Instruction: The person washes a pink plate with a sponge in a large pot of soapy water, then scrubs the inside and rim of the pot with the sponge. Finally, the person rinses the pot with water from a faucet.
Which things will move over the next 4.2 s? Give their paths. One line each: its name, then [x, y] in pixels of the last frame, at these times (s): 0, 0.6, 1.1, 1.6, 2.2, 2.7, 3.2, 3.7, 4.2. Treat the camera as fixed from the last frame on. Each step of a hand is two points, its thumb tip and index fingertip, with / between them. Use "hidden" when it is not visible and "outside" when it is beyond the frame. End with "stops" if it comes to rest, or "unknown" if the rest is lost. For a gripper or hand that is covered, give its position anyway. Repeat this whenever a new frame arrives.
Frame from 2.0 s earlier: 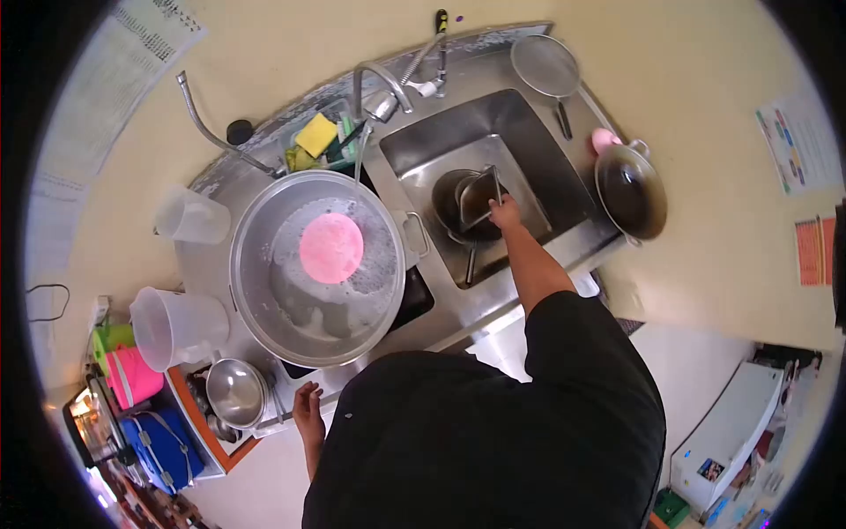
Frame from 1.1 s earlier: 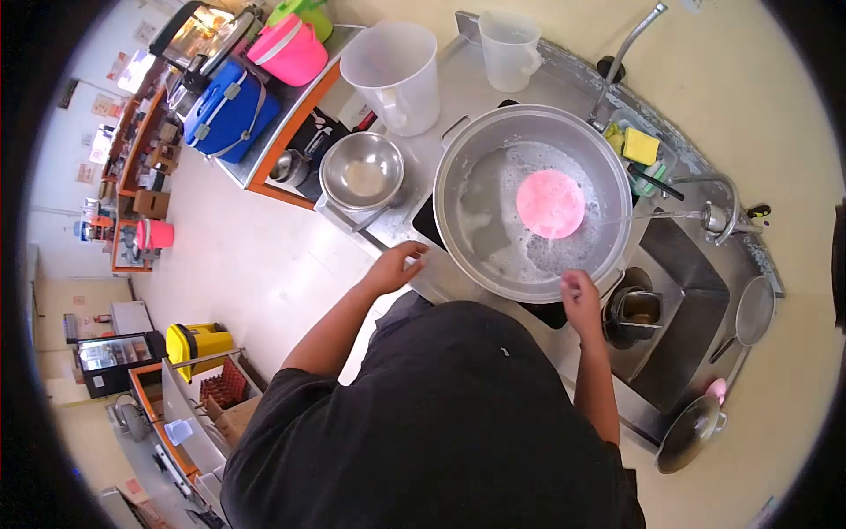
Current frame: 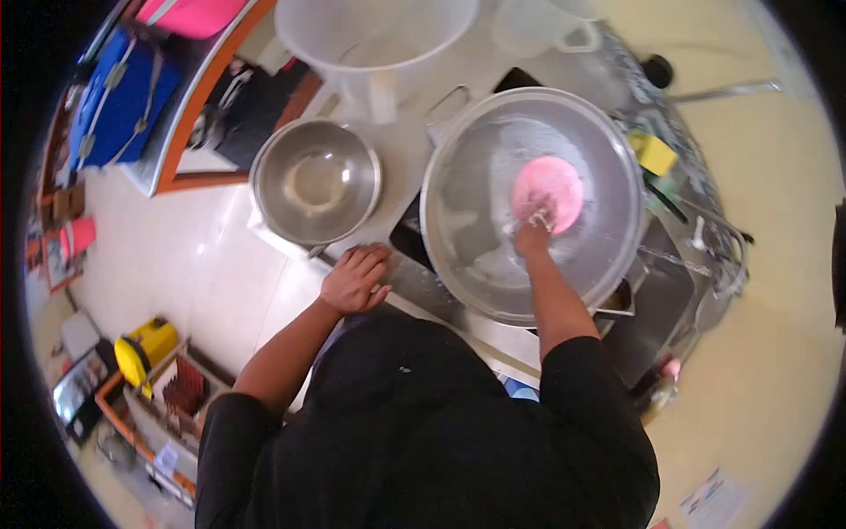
pink plastic plate: [547, 194] [520, 206] [537, 225] [511, 222] [521, 217] [535, 242] [528, 241] [522, 228] [522, 234]
yellow sponge with steel scourer: [654, 155] [654, 155] [654, 155] [652, 149] [656, 199] [540, 221] [665, 148] [673, 168] [521, 243]
left hand: [386, 287]/[387, 263] [388, 280]/[386, 262] [510, 207]/[507, 203] [488, 211]/[479, 205] [501, 220]/[499, 207] [506, 249]/[513, 220] [493, 243]/[496, 217] [495, 236]/[496, 214] [504, 220]/[497, 221]
right hand: [518, 229]/[531, 198] [538, 235]/[535, 218] [544, 262]/[555, 232] [644, 144]/[663, 150] [667, 197]/[666, 194] [528, 243]/[537, 215] [651, 150]/[672, 148] [662, 166]/[681, 172] [516, 251]/[532, 231]

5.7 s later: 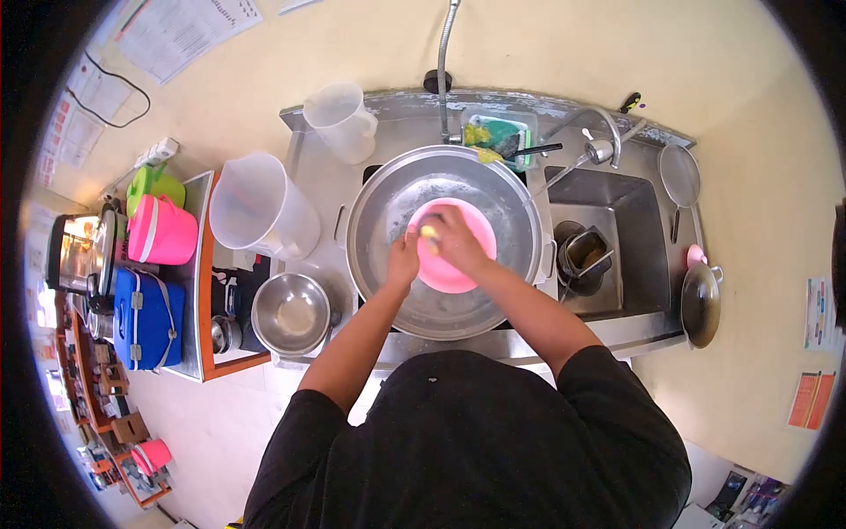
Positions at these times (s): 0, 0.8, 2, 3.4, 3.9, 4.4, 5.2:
pink plastic plate: [451, 245] [449, 218] [444, 244] [438, 247] [424, 237] [441, 245] [416, 227]
yellow sponge with steel scourer: [430, 234] [476, 199] [457, 228] [458, 241] [465, 252] [494, 231] [423, 285]
left hand: [409, 225]/[420, 242] [430, 244]/[426, 223] [418, 271]/[426, 258] [417, 272]/[415, 248] [403, 265]/[399, 238] [420, 255]/[418, 238] [381, 222]/[417, 221]
right hand: [431, 238]/[425, 224] [473, 197]/[486, 174] [462, 230]/[440, 200] [456, 243]/[453, 221] [467, 252]/[451, 239] [489, 235]/[477, 217] [417, 286]/[399, 254]

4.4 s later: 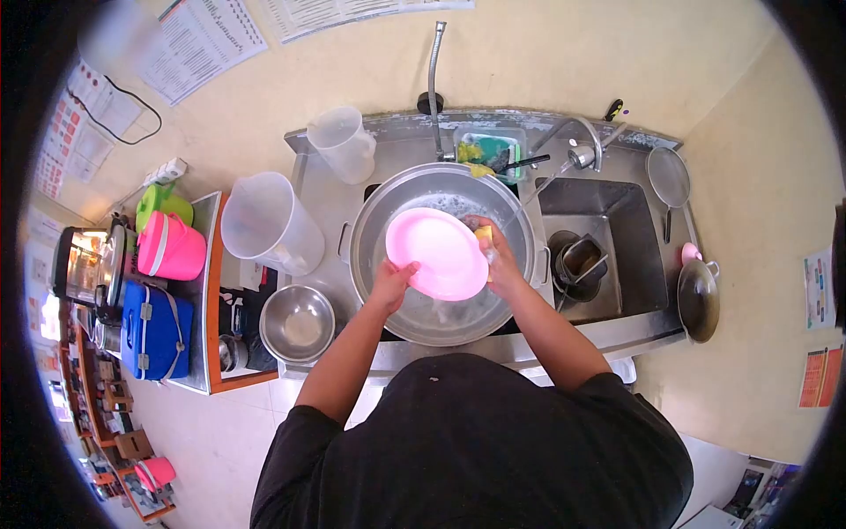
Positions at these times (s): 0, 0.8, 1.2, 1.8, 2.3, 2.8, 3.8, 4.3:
pink plastic plate: [438, 254] [414, 235] [451, 263] [433, 263] [431, 263] [432, 247] [436, 252] [462, 268]
yellow sponge with steel scourer: [485, 237] [419, 285] [446, 230] [470, 239] [477, 248] [480, 255] [469, 290] [567, 309]
left hand: [418, 263]/[416, 248] [380, 230]/[413, 230] [423, 259]/[441, 247] [424, 297]/[431, 279] [412, 284]/[419, 261] [404, 248]/[406, 234] [415, 259]/[415, 258] [441, 267]/[427, 265]
right hand: [480, 239]/[469, 226] [415, 287]/[397, 257] [419, 216]/[422, 206] [436, 208]/[446, 208] [470, 220]/[468, 230] [484, 225]/[474, 236] [453, 304]/[451, 284] [548, 314]/[558, 290]

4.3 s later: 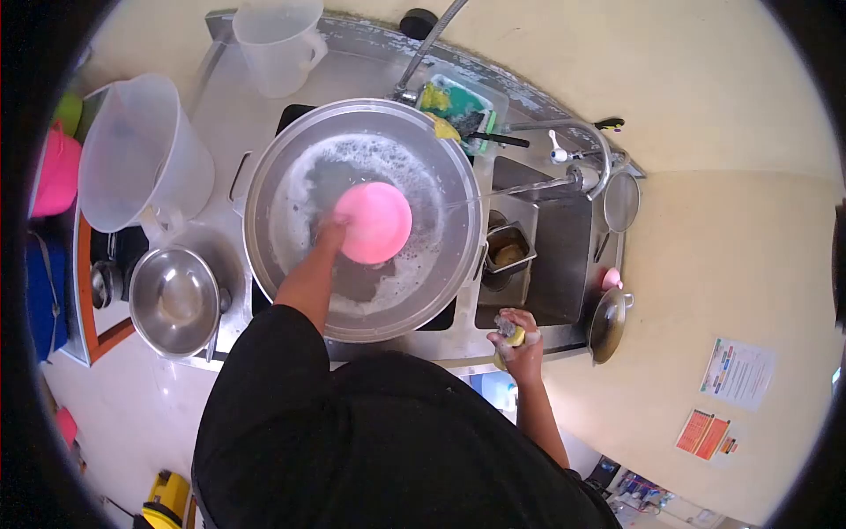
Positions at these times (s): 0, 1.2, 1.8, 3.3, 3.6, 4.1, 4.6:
pink plastic plate: [371, 222] [368, 222] [326, 187] [178, 302] stops
yellow sponge with steel scourer: [510, 340] [511, 358] [424, 291] [388, 310] [388, 308] [363, 314] [335, 320]
left hand: [349, 220]/[333, 212] [347, 225]/[330, 227] [274, 215]/[274, 197] [233, 356]/[226, 338] [268, 310]/[259, 279] [264, 298]/[249, 265] [263, 298]/[249, 266]
right hand: [486, 338]/[505, 316] [495, 351]/[507, 331] [404, 284]/[411, 266] [367, 318]/[382, 300] [364, 312]/[370, 297] [340, 303]/[347, 304] [321, 311]/[325, 305]

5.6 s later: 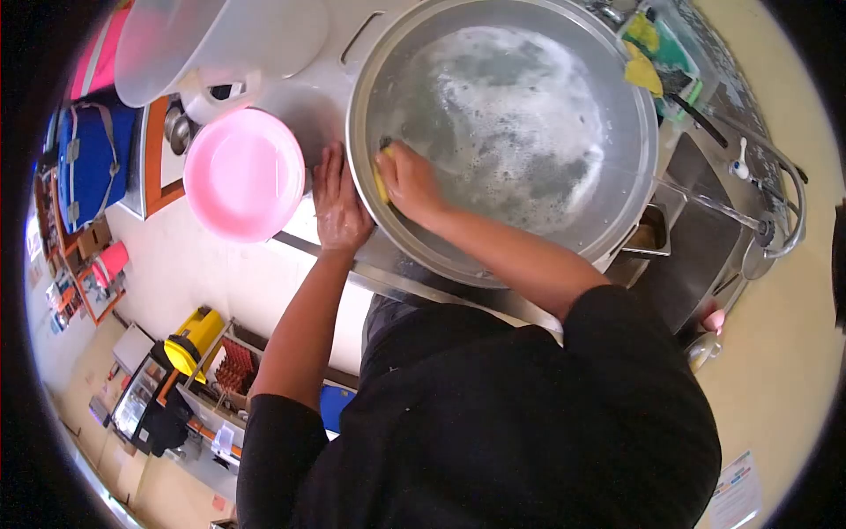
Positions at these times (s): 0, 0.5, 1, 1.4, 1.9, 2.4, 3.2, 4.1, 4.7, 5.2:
yellow sponge with steel scourer: [382, 177] [391, 149] [395, 153] [372, 134] [418, 47] [498, 107] [592, 206] [432, 226] [466, 241] [613, 174]
right hand: [378, 163]/[383, 161] [388, 130]/[396, 126] [395, 139]/[402, 138] [378, 108]/[384, 115] [437, 28]/[437, 35] [489, 51]/[472, 42] [599, 195]/[601, 191] [430, 228]/[438, 221] [465, 241]/[479, 242] [618, 173]/[624, 159]

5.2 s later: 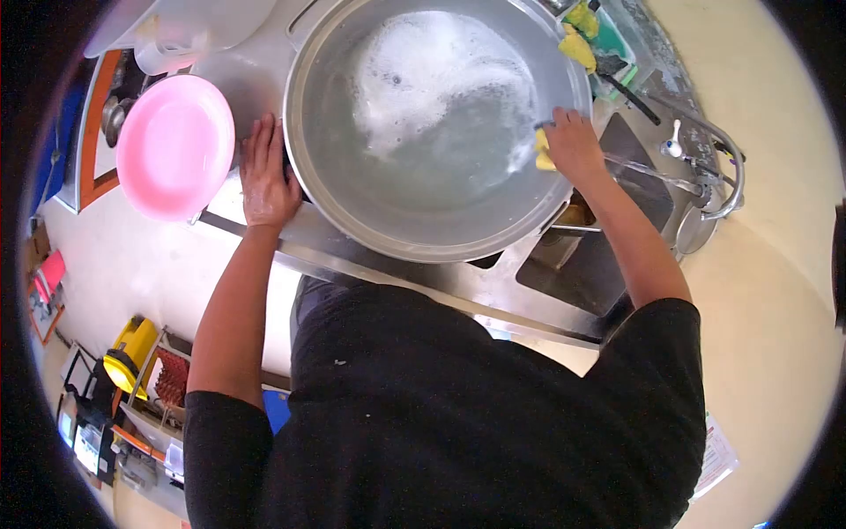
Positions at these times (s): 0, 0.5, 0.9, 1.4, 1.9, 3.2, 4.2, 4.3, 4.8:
yellow sponge with steel scourer: [543, 148] [486, 256] [328, 199] [322, 184] [391, 242] [551, 178] [531, 201] [492, 228] [554, 170]
right hand: [548, 147]/[554, 134] [493, 255]/[470, 251] [342, 203]/[324, 194] [321, 170]/[314, 168] [395, 243]/[391, 242] [567, 176]/[571, 166] [539, 202]/[546, 189] [497, 236]/[503, 218] [554, 160]/[552, 152]

